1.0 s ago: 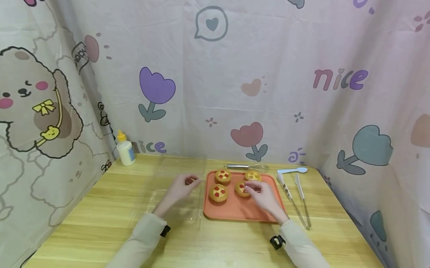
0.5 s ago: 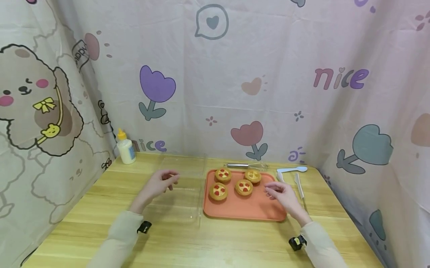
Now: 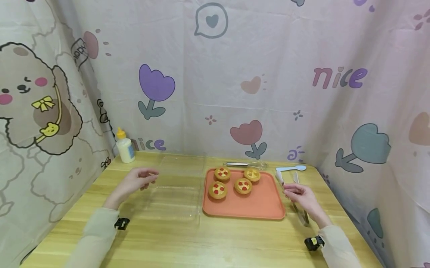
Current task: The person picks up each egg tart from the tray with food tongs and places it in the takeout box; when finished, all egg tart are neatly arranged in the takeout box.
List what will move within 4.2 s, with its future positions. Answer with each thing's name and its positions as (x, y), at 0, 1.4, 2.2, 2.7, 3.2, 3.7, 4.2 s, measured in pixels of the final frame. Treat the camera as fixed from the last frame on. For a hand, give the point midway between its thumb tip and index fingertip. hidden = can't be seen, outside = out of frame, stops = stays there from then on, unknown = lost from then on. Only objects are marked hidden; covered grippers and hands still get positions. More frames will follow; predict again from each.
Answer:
white-tipped food tongs: (295, 194) (295, 194) (295, 193) (292, 186) (280, 179) (271, 180) (267, 183)
left hand: (152, 176) (139, 184) stops
right hand: (283, 190) (297, 207) (295, 205) (293, 200) (285, 192) (281, 190) (275, 192)

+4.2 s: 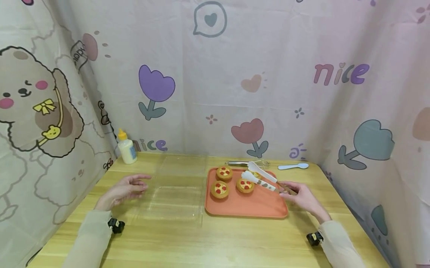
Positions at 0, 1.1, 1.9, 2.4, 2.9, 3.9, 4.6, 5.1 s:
white-tipped food tongs: (269, 182) (266, 185) (267, 187) (266, 185) (259, 181) (228, 179) (208, 180) (201, 182)
egg tart with red topping: (245, 186) (245, 186) (245, 186) (244, 183) (236, 177) (207, 175) (189, 178) (182, 180)
right hand: (277, 191) (275, 191) (277, 192) (276, 191) (267, 188) (237, 185) (218, 185) (210, 187)

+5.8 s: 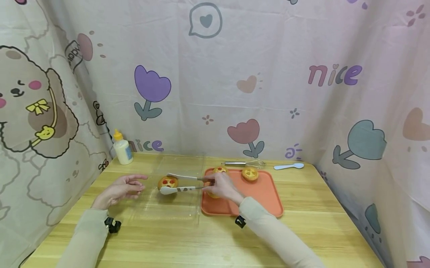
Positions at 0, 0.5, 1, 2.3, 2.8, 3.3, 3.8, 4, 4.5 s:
white-tipped food tongs: (186, 184) (181, 187) (178, 187) (179, 186) (185, 185) (194, 185) (208, 183) (213, 180) (226, 179)
egg tart with red topping: (168, 184) (163, 189) (160, 189) stops
right hand: (196, 186) (190, 188) (187, 189) (187, 188) (193, 187) (204, 188) (218, 187) (223, 185) (235, 185)

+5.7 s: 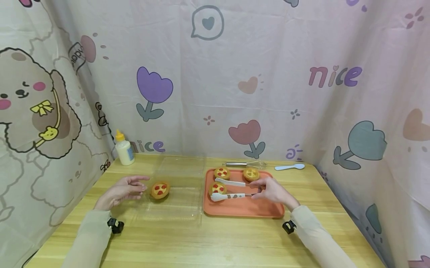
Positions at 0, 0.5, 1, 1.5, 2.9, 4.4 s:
white-tipped food tongs: (236, 190) (237, 190) (236, 185) (232, 177) (202, 186) (187, 198)
egg tart with red topping: (218, 191) (218, 191) (216, 183) (211, 174) (183, 186) (167, 202)
right hand: (247, 193) (247, 193) (246, 189) (242, 181) (212, 189) (196, 199)

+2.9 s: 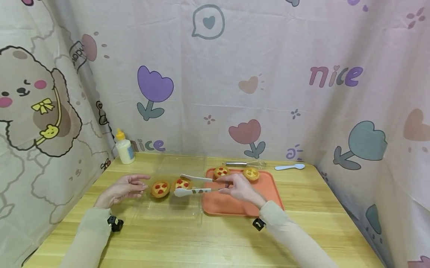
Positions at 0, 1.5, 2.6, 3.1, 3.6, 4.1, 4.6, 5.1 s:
white-tipped food tongs: (202, 185) (186, 197) (187, 196) (186, 197) (193, 193) (203, 190) (216, 184) (230, 181)
egg tart with red topping: (183, 185) (167, 201) (162, 204) stops
right hand: (212, 188) (195, 198) (198, 196) (197, 197) (204, 194) (213, 192) (227, 188) (240, 186)

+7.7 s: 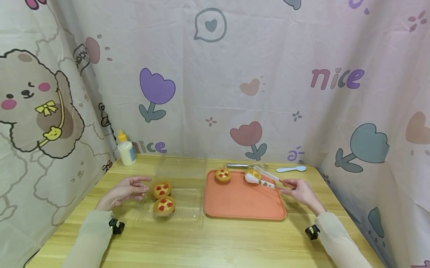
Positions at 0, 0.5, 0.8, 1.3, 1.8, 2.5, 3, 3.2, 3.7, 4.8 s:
white-tipped food tongs: (269, 180) (269, 180) (268, 180) (261, 178) (254, 178) (242, 177) (233, 177) (230, 177) (219, 178) (202, 186)
egg tart with yellow topping: (253, 175) (253, 175) (250, 175) (243, 174) (235, 172) (223, 172) (213, 173) (210, 173) (199, 175) (184, 186)
right hand: (278, 187) (279, 188) (277, 186) (271, 185) (264, 185) (251, 183) (241, 183) (238, 182) (229, 183) (211, 189)

